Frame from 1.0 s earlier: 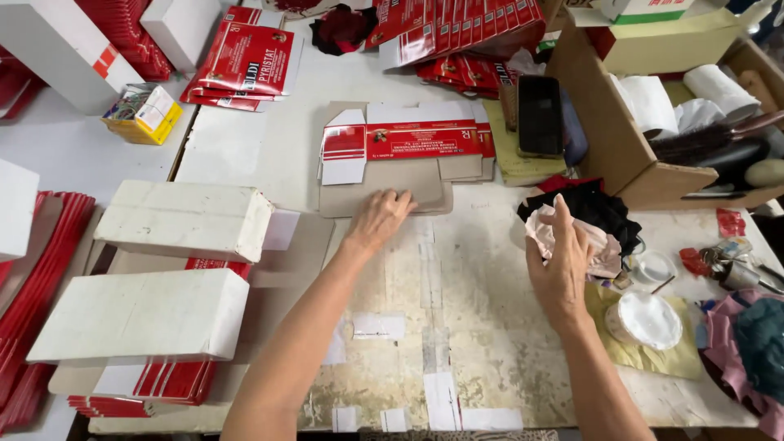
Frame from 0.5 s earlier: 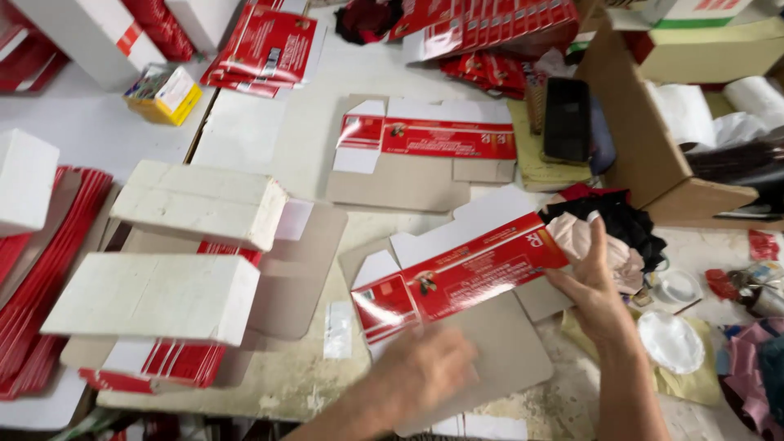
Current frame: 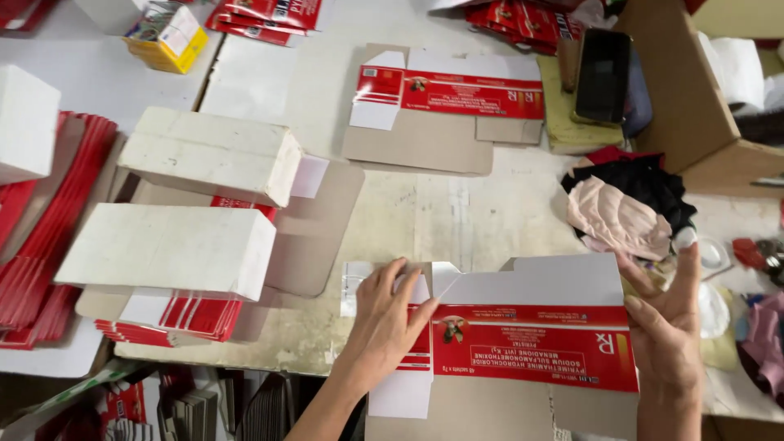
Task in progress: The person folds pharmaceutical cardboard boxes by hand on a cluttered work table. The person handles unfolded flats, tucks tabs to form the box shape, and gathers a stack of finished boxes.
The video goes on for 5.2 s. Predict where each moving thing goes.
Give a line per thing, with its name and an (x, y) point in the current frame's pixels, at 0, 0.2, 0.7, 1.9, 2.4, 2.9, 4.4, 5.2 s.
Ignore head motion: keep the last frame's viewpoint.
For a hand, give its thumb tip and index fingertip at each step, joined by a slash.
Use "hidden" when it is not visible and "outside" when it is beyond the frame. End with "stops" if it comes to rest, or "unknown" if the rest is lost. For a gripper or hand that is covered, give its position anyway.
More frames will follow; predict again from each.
red and white carton blank: (502, 349) (505, 348) (467, 358) (448, 335) (446, 342) (448, 340) (466, 382) (438, 330)
left hand: (438, 304)/(418, 267) (423, 290)/(412, 276) (382, 320)/(409, 261) (396, 316)/(371, 273) (405, 336)/(369, 278) (411, 332)/(367, 302) (466, 349)/(456, 348) (442, 317)/(440, 269)
right hand: (632, 298)/(684, 232) (632, 311)/(678, 257) (548, 307)/(579, 261) (699, 321)/(669, 289) (569, 283)/(547, 273) (471, 285)/(454, 264) (450, 291)/(442, 238) (450, 220)/(457, 165)

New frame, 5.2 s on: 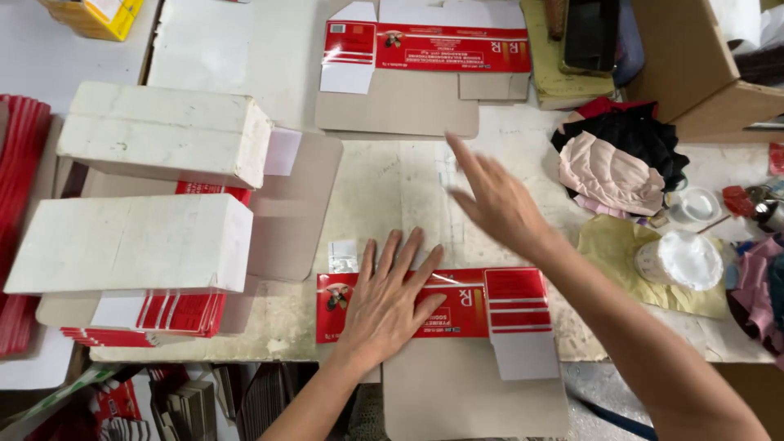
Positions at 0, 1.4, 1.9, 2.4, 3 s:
red and white carton blank: (441, 316) hidden (332, 343) stops
red and white carton blank: (423, 61) (446, 312) (543, 329) (534, 349) (508, 338)
left hand: (444, 302)/(438, 251) (390, 282)/(384, 239) (405, 297)/(385, 245) (421, 307)/(402, 259) (373, 296)/(392, 268)
right hand: (445, 197)/(450, 136) (560, 291)/(631, 232) (708, 298)/(783, 224) (710, 315)/(733, 237) (593, 286)/(636, 227)

